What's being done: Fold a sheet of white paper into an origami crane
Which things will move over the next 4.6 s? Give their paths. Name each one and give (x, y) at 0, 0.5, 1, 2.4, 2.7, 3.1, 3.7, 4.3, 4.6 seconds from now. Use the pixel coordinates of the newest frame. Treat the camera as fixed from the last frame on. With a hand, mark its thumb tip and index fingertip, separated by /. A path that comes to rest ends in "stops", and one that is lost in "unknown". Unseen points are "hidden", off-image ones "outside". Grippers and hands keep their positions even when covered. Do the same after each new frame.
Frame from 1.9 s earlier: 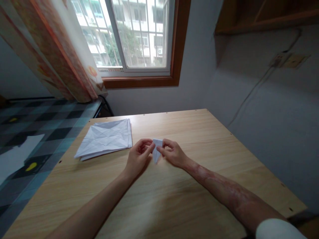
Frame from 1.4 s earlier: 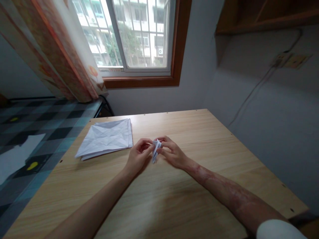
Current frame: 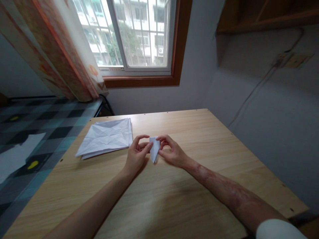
white origami paper crane: (155, 149) (160, 151) (155, 148) (157, 146) (158, 147) (158, 148) (159, 148) (160, 148) (154, 142)
left hand: (154, 144)/(149, 138) (158, 147)/(157, 145) (152, 143)/(152, 141) (156, 145)/(155, 151) (157, 146)/(155, 152) (157, 147)/(156, 152) (158, 147)/(156, 152) (158, 147)/(158, 151) (151, 142)/(153, 148)
right hand: (158, 151)/(157, 141) (158, 145)/(160, 143) (158, 150)/(157, 137) (167, 138)/(166, 135) (167, 139)/(167, 135) (168, 138)/(169, 137) (169, 136)/(171, 135) (168, 136)/(169, 134) (157, 149)/(157, 142)

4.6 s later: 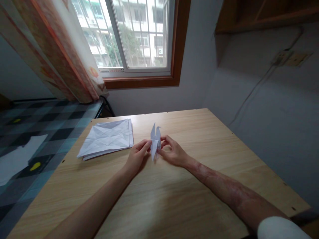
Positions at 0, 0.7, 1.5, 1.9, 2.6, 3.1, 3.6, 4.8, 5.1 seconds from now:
white origami paper crane: (155, 142) (161, 138) (183, 125) (189, 122) stops
creased white paper sheet: (108, 137) (108, 137) (108, 137) (108, 137) (108, 137) (108, 137) (108, 137) (156, 143) (158, 142)
left hand: (152, 142)/(153, 148) (155, 145)/(153, 143) (154, 144)/(154, 145) (155, 146)/(155, 149) (155, 146)/(155, 150) (157, 150)/(157, 151) (128, 151)/(128, 132) (155, 161)/(161, 154) (145, 152)/(142, 155)
right hand: (158, 149)/(158, 142) (165, 140)/(165, 141) (187, 126)/(190, 128) (193, 127)/(191, 127) (189, 132)/(191, 127) (170, 149)/(166, 140) (171, 150)/(166, 140) (173, 151)/(168, 152) (173, 146)/(174, 149)

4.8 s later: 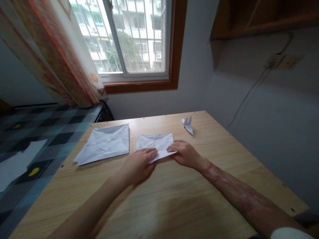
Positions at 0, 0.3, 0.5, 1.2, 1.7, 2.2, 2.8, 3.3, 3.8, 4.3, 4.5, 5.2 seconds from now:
creased white paper sheet: (155, 146) (156, 145) (159, 147) (159, 149) (159, 147) (159, 150) (163, 149) (157, 148) (155, 148) (158, 150) (159, 148) (163, 146)
left hand: (154, 164)/(160, 157) (144, 155)/(141, 159) (144, 150)/(138, 155) (153, 161)/(156, 150) (150, 155)/(150, 153) (148, 145)/(145, 142) (158, 159)/(162, 155) (160, 161)/(163, 152) (162, 163)/(162, 155) (163, 171)/(161, 161) (157, 165)/(159, 162) (156, 149)/(155, 151)
right hand: (172, 154)/(168, 155) (172, 148)/(173, 152) (174, 145)/(173, 141) (169, 158)/(166, 145) (171, 153)/(169, 147) (174, 144)/(172, 145) (174, 147)/(171, 147) (172, 153)/(162, 148) (173, 157)/(162, 154) (169, 155)/(164, 150) (170, 156)/(166, 154) (174, 144)/(175, 143)

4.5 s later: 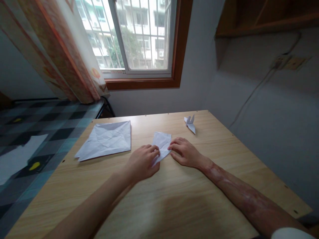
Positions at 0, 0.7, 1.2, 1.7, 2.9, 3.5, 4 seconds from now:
creased white paper sheet: (161, 145) (165, 144) (167, 153) (163, 152) (162, 150) (163, 146) (161, 145)
left hand: (158, 163)/(160, 159) (158, 146)/(157, 149) (156, 155)/(162, 148) (158, 156)/(164, 146) (159, 158)/(161, 155) (156, 146)/(157, 146) (156, 142)/(156, 143)
right hand: (172, 154)/(168, 152) (176, 142)/(177, 141) (173, 146)/(173, 140) (172, 157)/(163, 152) (169, 158)/(165, 155) (167, 150)/(169, 134) unknown

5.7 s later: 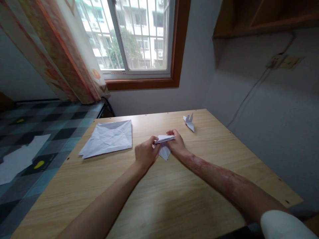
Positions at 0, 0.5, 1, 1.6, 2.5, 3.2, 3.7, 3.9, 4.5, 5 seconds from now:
left hand: (158, 143)/(158, 141) (157, 143)/(157, 140) (154, 141)/(154, 140) (154, 143)/(155, 141) (157, 148)/(158, 150) (161, 152)/(165, 152) (159, 152)/(161, 151) (156, 148)/(160, 147) (156, 147)/(161, 145) (159, 149)/(158, 144)

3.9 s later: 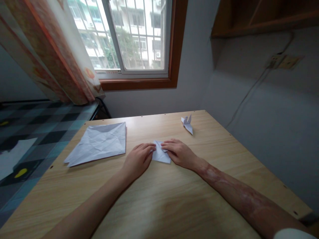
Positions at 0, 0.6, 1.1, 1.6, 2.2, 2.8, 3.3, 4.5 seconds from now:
left hand: (152, 153)/(157, 152) (152, 152)/(158, 149) (155, 154)/(154, 148) (157, 156)/(152, 153) (158, 158)/(163, 156) (156, 159)/(162, 159) (160, 162)/(163, 160) (157, 156)/(161, 148)
right hand: (168, 152)/(161, 151) (163, 156)/(156, 145) (163, 155)/(155, 144) (166, 153)/(159, 144) (166, 153)/(162, 147) (167, 154)/(164, 151) (165, 153)/(165, 151) (166, 155)/(160, 152)

